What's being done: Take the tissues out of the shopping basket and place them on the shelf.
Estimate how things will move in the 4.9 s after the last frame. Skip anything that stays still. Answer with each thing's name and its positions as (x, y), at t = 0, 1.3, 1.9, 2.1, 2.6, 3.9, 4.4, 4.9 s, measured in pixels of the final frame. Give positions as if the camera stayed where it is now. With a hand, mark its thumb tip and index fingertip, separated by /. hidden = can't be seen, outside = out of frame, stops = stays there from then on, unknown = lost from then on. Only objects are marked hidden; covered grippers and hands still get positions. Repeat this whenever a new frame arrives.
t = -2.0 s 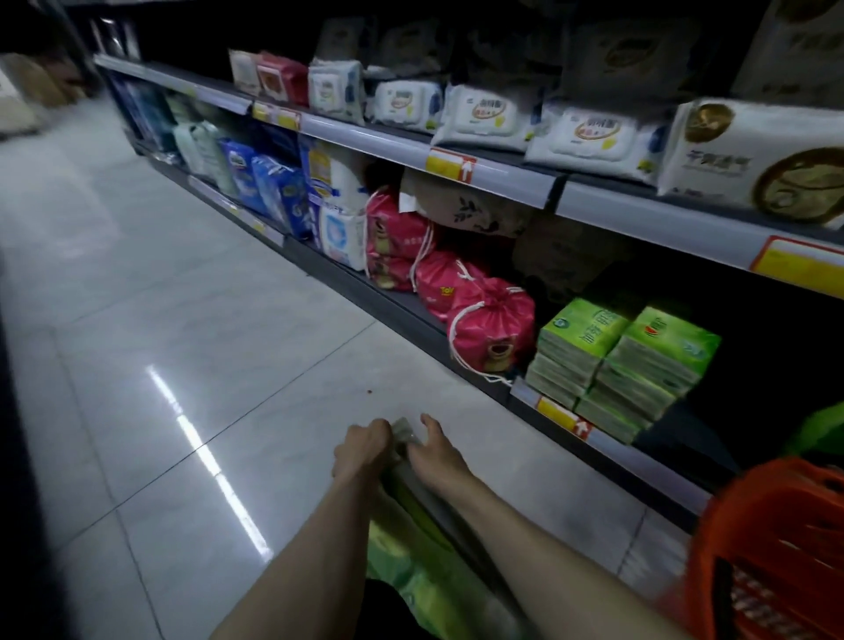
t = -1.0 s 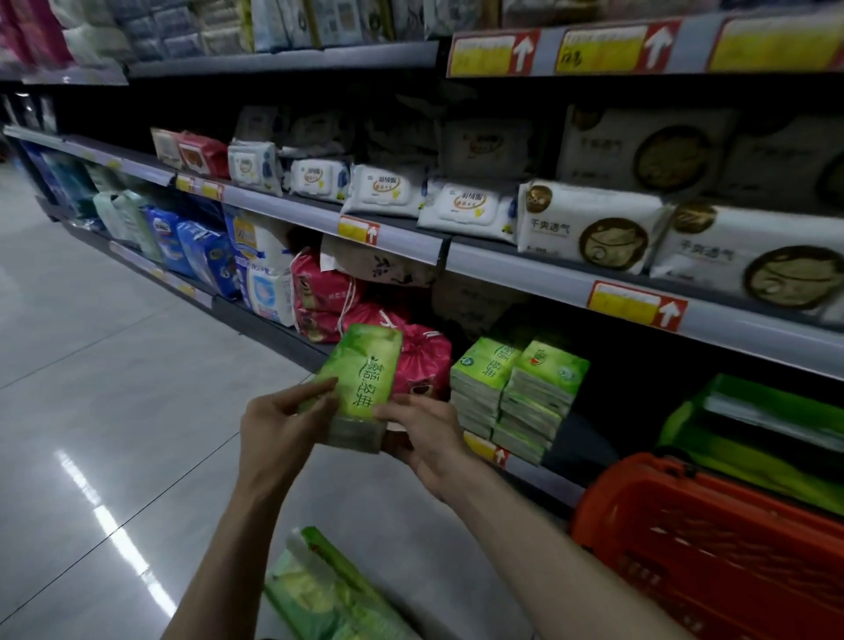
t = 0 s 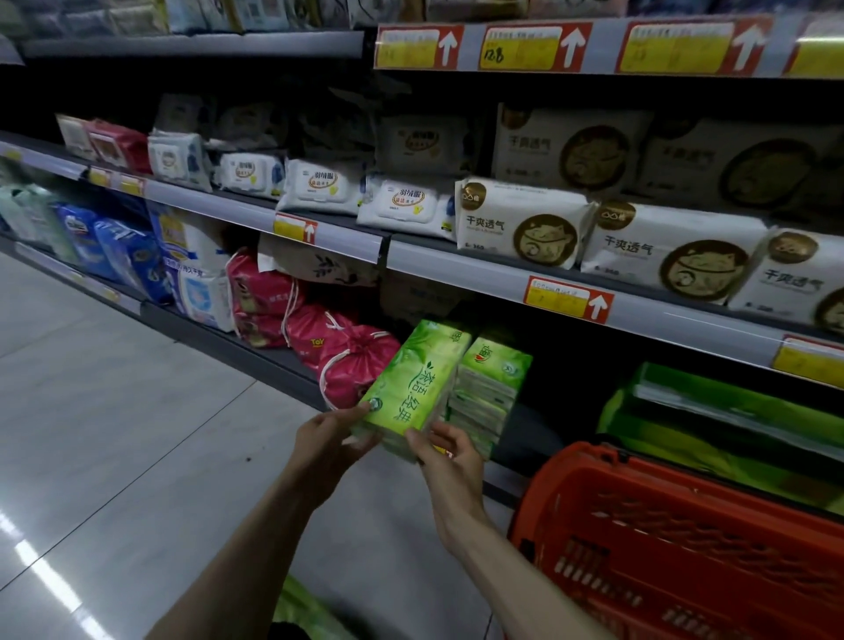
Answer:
light green pocket tissue multipack: (417, 383) (443, 342) stops
tall green tissue bag: (307, 615) (307, 615) (307, 615) (307, 615) outside outside (634, 558) (611, 469)
left hand: (369, 413)/(370, 419) (425, 386)/(405, 356) (343, 455)/(353, 456) (283, 506)/(263, 514) (273, 589)/(260, 600) (482, 524)/(483, 557) unknown
right hand: (405, 431)/(423, 424) (432, 387)/(442, 366) (411, 460)/(410, 449) (371, 550)/(388, 521) outside/(320, 594) (546, 604)/(587, 549) (574, 475)/(646, 451) (551, 466)/(627, 423)

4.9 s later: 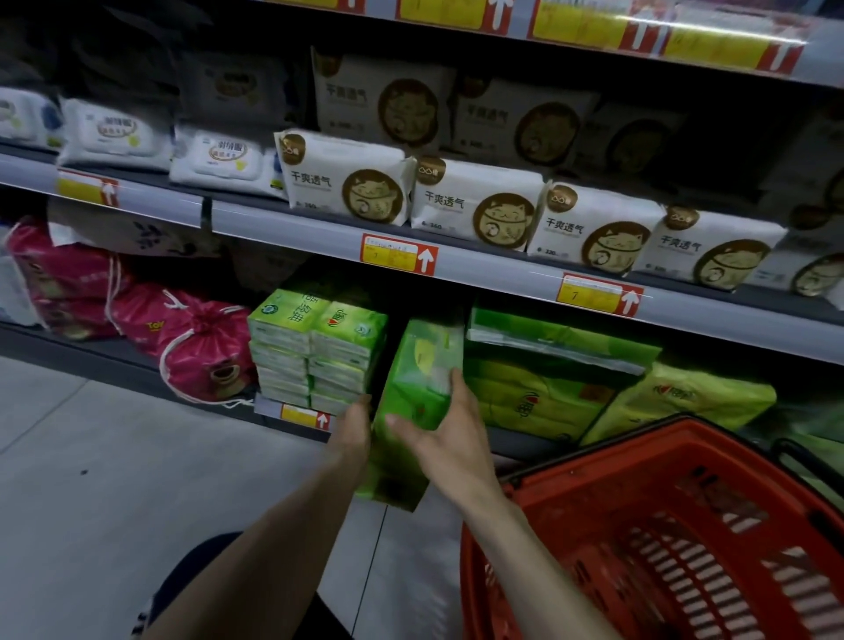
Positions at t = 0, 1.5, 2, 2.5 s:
tall green tissue bag: (415, 402) (420, 363) (433, 352) (433, 349)
left hand: (368, 413)/(383, 423) (392, 375)/(385, 369) (416, 361)/(404, 359) (417, 371)/(403, 345)
right hand: (386, 411)/(456, 363) (413, 417)/(404, 398) (406, 406)/(413, 379) (424, 401)/(431, 368)

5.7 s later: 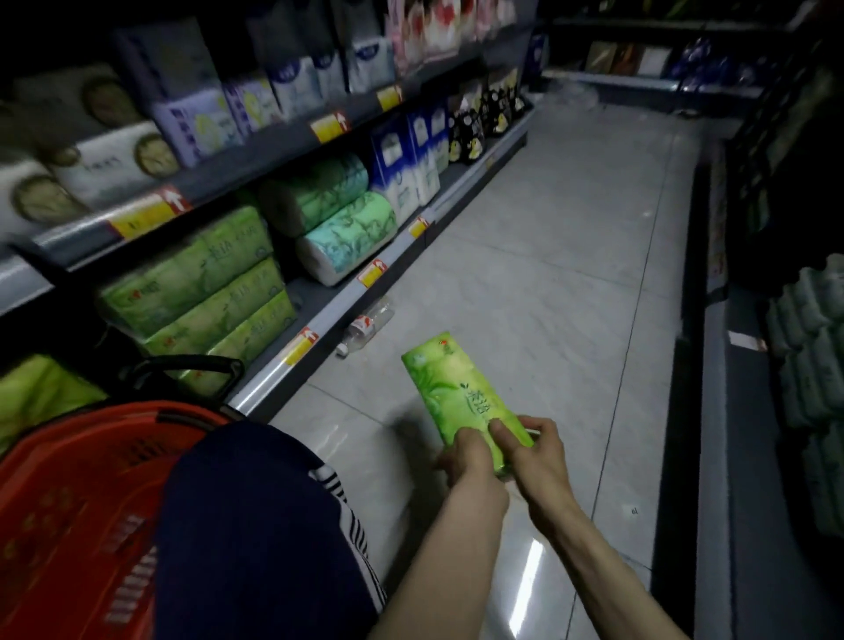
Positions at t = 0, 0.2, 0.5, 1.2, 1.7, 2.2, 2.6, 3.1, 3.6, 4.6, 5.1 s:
light green pocket tissue multipack: (464, 399) (427, 318) (132, 303) outside outside outside outside outside outside outside outside
right hand: (493, 425)/(513, 423) (456, 360)/(484, 349) (177, 370)/(243, 328) outside outside outside outside outside outside outside outside

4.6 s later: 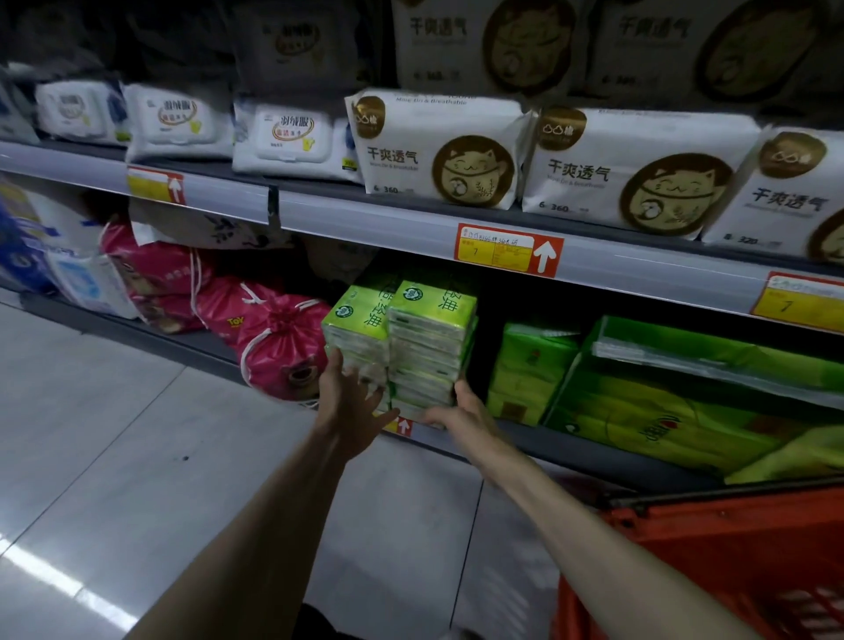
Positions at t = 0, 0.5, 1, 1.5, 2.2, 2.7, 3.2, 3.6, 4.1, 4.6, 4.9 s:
wide dark green tissue bag: (692, 402) (692, 402) (692, 402) (692, 402) (699, 396) (665, 385) (642, 376) stops
yellow-green tissue bag: (798, 457) (798, 457) (798, 457) (798, 457) (798, 457) (798, 457) (798, 457) outside outside outside outside
left hand: (338, 347)/(370, 359) (340, 335)/(375, 355) (420, 413)/(424, 444) (631, 397)/(637, 405) (723, 417)/(706, 362) (685, 428)/(656, 395) outside outside outside (818, 512)/(807, 510) outside
right hand: (420, 412)/(443, 372) (419, 418)/(446, 381) (473, 413)/(471, 408) outside/(830, 460) (827, 472)/(813, 379) (777, 459)/(773, 402) outside outside outside outside outside

